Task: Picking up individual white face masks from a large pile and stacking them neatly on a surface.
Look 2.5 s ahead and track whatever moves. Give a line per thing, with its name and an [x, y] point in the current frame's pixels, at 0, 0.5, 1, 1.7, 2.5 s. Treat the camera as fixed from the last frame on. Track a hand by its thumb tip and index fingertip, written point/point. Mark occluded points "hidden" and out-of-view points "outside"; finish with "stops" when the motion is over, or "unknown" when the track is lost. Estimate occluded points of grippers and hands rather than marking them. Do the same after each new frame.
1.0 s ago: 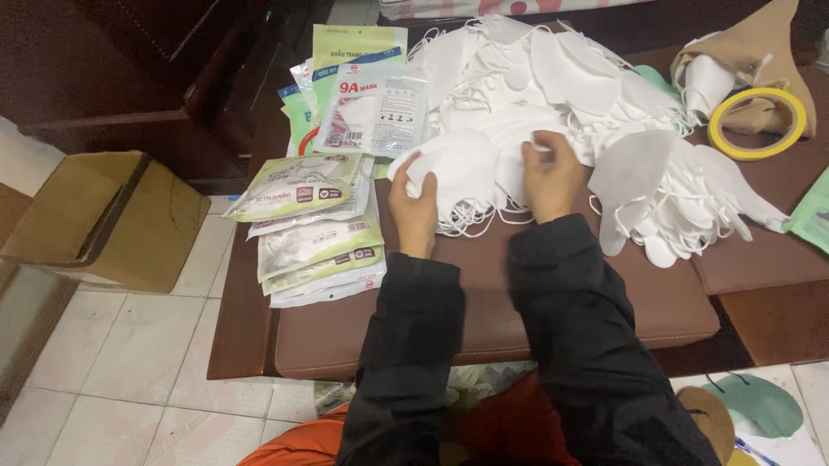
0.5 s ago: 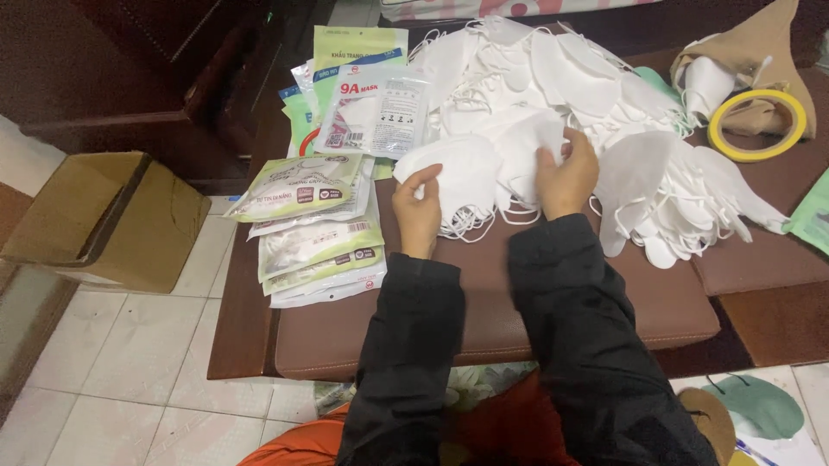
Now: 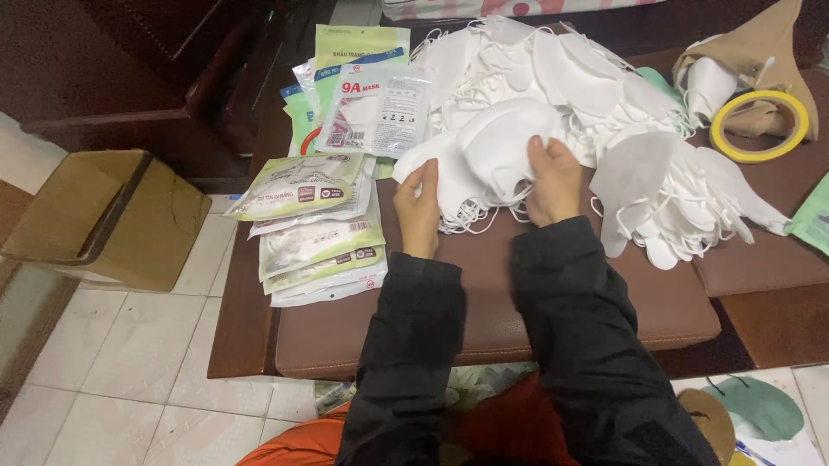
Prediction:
white face mask: [503, 145] [477, 157] [473, 158] [435, 156] hidden
white face mask: hidden [541, 132] [541, 132] [520, 152] [445, 167]
left hand: [436, 163]/[433, 160] [427, 162]/[428, 162] [441, 163]/[441, 163] [417, 167]/[395, 158] [420, 170]/[400, 150]
right hand: [537, 134]/[532, 139] [522, 143]/[516, 141] [522, 141]/[511, 143] [533, 168]/[553, 146] [485, 171]/[496, 149]

